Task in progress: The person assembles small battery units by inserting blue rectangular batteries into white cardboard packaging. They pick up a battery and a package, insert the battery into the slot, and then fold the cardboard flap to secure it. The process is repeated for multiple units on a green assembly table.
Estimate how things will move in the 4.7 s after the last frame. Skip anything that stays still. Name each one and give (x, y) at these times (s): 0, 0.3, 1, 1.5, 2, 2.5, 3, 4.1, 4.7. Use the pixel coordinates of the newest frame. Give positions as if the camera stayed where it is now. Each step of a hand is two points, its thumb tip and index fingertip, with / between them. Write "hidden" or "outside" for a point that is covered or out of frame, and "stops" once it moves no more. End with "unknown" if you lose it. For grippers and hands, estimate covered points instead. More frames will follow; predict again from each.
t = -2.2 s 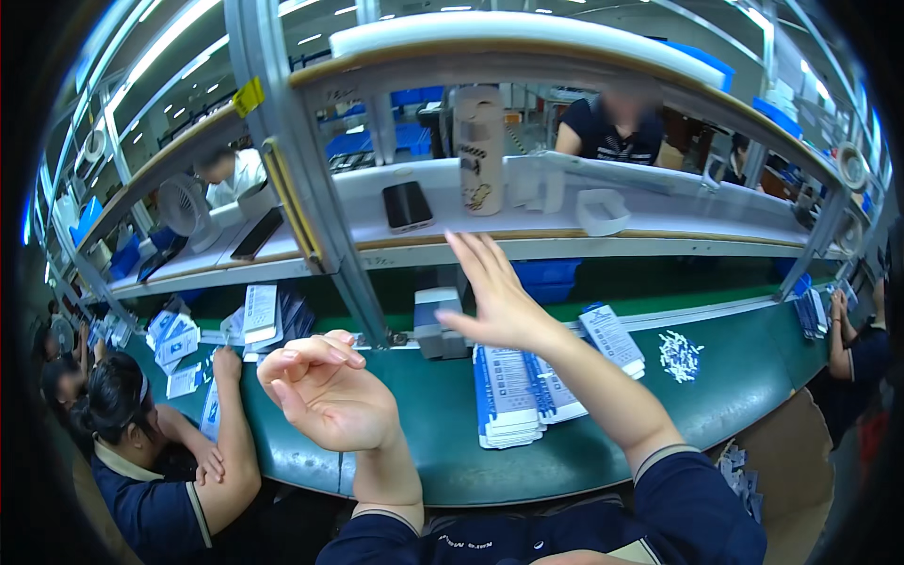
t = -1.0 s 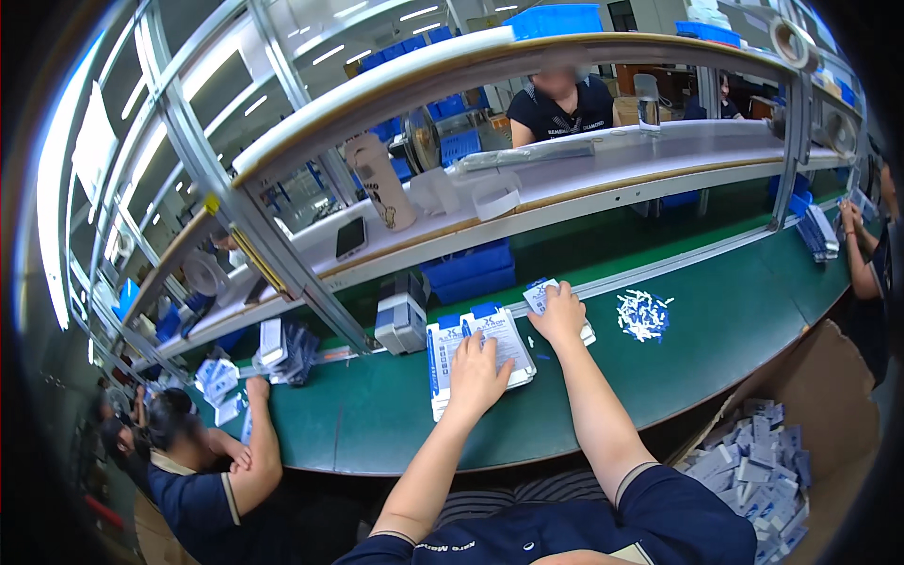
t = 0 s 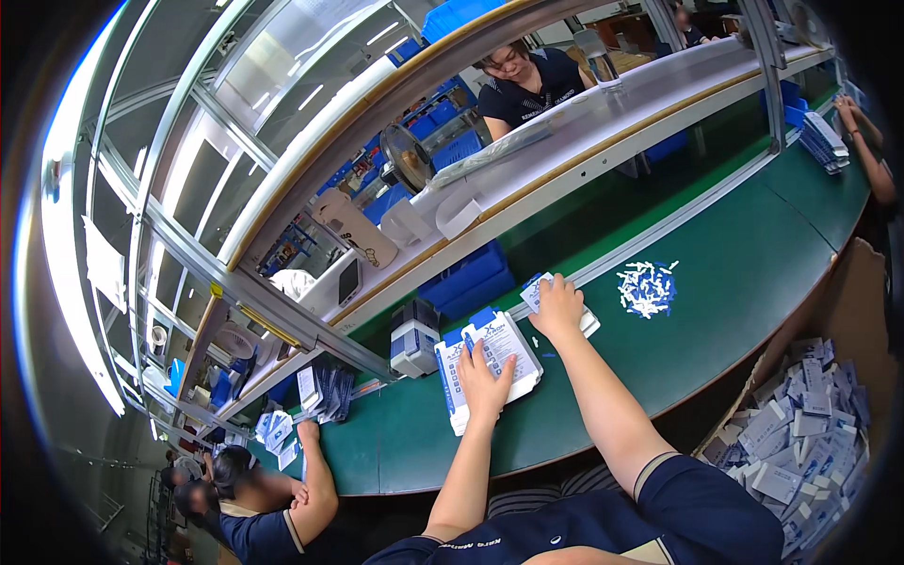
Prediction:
white and blue flat battery carton: (504, 352) (504, 353) (476, 324) (474, 327) (481, 306) (500, 324) (506, 319) (500, 327) (502, 327)
left hand: (513, 360)/(476, 343) (510, 360)/(464, 350) (461, 331)/(471, 328) (467, 336)/(465, 329) (433, 341)/(446, 324) (466, 341)/(468, 328) (480, 345)/(480, 332) stops
right hand: (536, 316)/(546, 285) (538, 315)/(547, 279) (493, 306)/(477, 320) (490, 312)/(466, 326) (504, 331)/(493, 273) (526, 336)/(496, 301) (534, 329)/(498, 298) (529, 334)/(492, 306) (529, 334)/(490, 309)

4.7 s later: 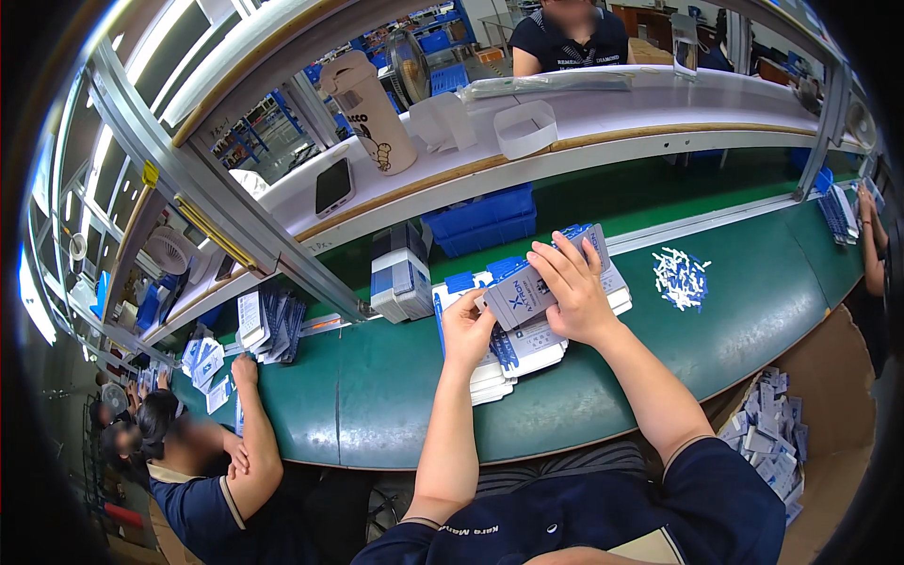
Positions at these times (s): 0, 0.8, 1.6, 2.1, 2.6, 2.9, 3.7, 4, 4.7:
white and blue flat battery carton: (540, 282) (538, 282) (541, 282) (546, 277) (549, 263) (557, 246) (532, 291) (527, 298) (527, 295)
left hand: (495, 302)/(493, 288) (499, 305)/(495, 288) (501, 302)/(497, 294) (497, 295)/(493, 303) (494, 291)/(492, 295) (492, 289)/(491, 281) (505, 292)/(510, 297) (496, 290)/(503, 307) (507, 297)/(521, 295)
right hand: (560, 296)/(532, 258) (560, 293)/(534, 255) (563, 294)/(536, 254) (565, 289)/(544, 244) (550, 292)/(571, 229) (545, 287)/(571, 223) (549, 277)/(522, 286) (542, 281)/(523, 291) (544, 272)/(534, 275)

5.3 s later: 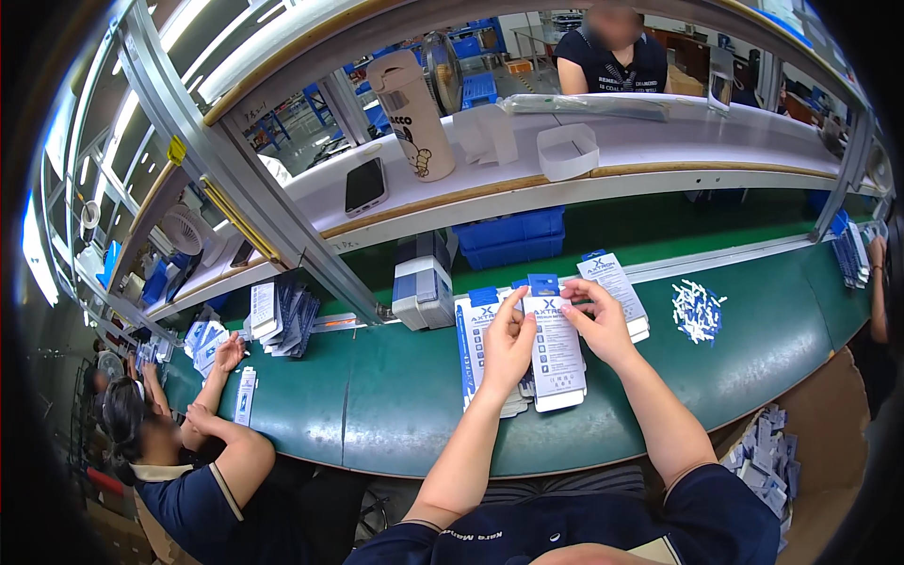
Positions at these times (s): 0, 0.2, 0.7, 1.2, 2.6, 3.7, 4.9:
white and blue flat battery carton: (555, 347) (557, 349) (548, 368) (549, 368) (559, 365) (556, 369) (549, 370)
left hand: (533, 317)/(527, 289) (538, 319)/(533, 292) (536, 316)/(534, 313) (542, 321)/(536, 321) (552, 327)/(544, 327) (538, 320)/(535, 322) (537, 320)/(540, 328)
right hand: (563, 312)/(564, 285) (560, 317)/(562, 289) (554, 327)/(548, 303) (556, 321)/(554, 307) (560, 322)/(554, 314) (555, 329)/(555, 317) (556, 325)/(554, 332)

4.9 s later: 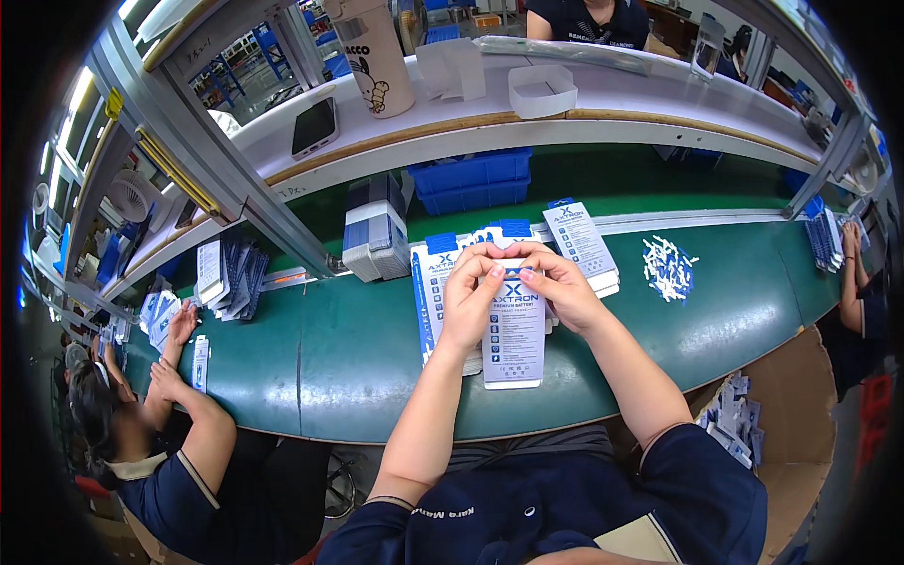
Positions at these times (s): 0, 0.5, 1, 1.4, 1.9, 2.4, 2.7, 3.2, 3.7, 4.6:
white and blue flat battery carton: (514, 325) (520, 332) (518, 332) (521, 331) (515, 299) (529, 321) (525, 320) (520, 323) (525, 328) (530, 335)
left hand: (500, 271)/(503, 280) (509, 270)/(511, 274) (504, 269)/(509, 275) (504, 267)/(508, 275) (499, 260)/(469, 237) (510, 271)/(500, 276) (496, 262)/(494, 251) (485, 263)/(489, 263) (488, 267)/(488, 269) (489, 282)/(494, 284)
right hand: (522, 277)/(519, 284) (529, 264)/(523, 281) (525, 271)/(518, 282) (525, 275)/(516, 270) (527, 266)/(539, 234) (546, 261)/(551, 262) (546, 258)/(536, 249) (539, 263)/(533, 261) (541, 262)/(537, 258) (539, 267)/(537, 268)

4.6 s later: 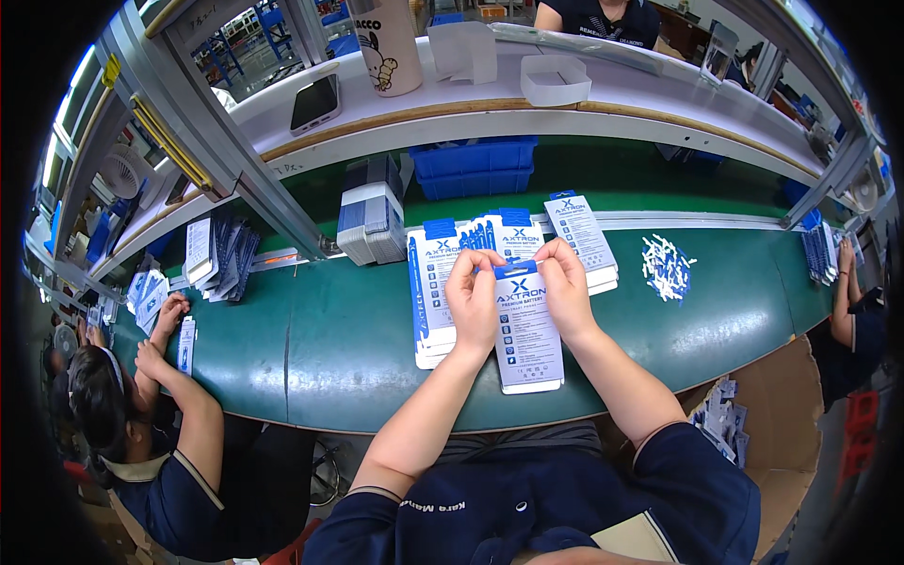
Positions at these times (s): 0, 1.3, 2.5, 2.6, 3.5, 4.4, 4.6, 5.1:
left hand: (488, 270)/(493, 273) (518, 265)/(491, 276) (490, 267)/(489, 271) (491, 269)/(488, 275) (494, 256)/(498, 265) (514, 258)/(516, 259) (513, 261)/(515, 262) (515, 267)/(513, 268)
right hand: (539, 258)/(537, 259) (545, 263)/(546, 262) (543, 265)/(548, 265) (540, 263)/(546, 261) (555, 237)/(548, 266) (534, 251)/(524, 252) (529, 255)/(520, 258) (525, 262)/(522, 274)

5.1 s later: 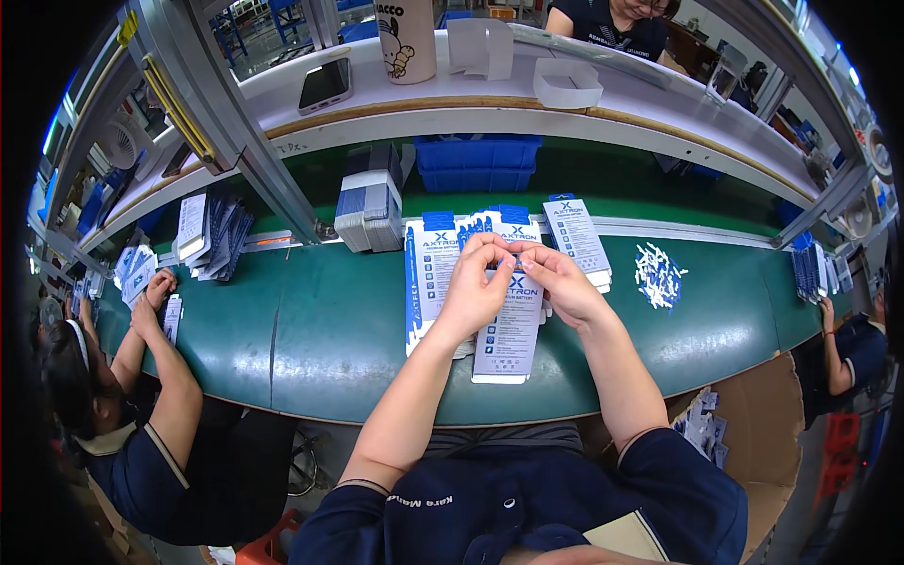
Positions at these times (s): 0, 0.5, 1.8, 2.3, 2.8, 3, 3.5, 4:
white and blue flat battery carton: (508, 322) (514, 321) (609, 206) (572, 240) (581, 236) (581, 236) (581, 236) hidden
white and blue flat battery carton: (514, 226) (514, 226) (514, 226) (514, 226) (510, 261) (512, 258) (553, 216) (576, 210)
left hand: (511, 264)/(509, 265) (506, 256)/(511, 263) (495, 254)/(484, 237) (511, 277)/(478, 233) (500, 273)/(469, 264) (501, 275)/(468, 267) (508, 255)/(490, 258) (500, 248)/(495, 232)
right hand: (522, 260)/(518, 271) (526, 260)/(516, 257) (626, 214)/(631, 202) (564, 255)/(601, 219) (533, 255)/(546, 254) (519, 266)/(543, 271) (566, 231)/(567, 228) (576, 235)/(582, 231)

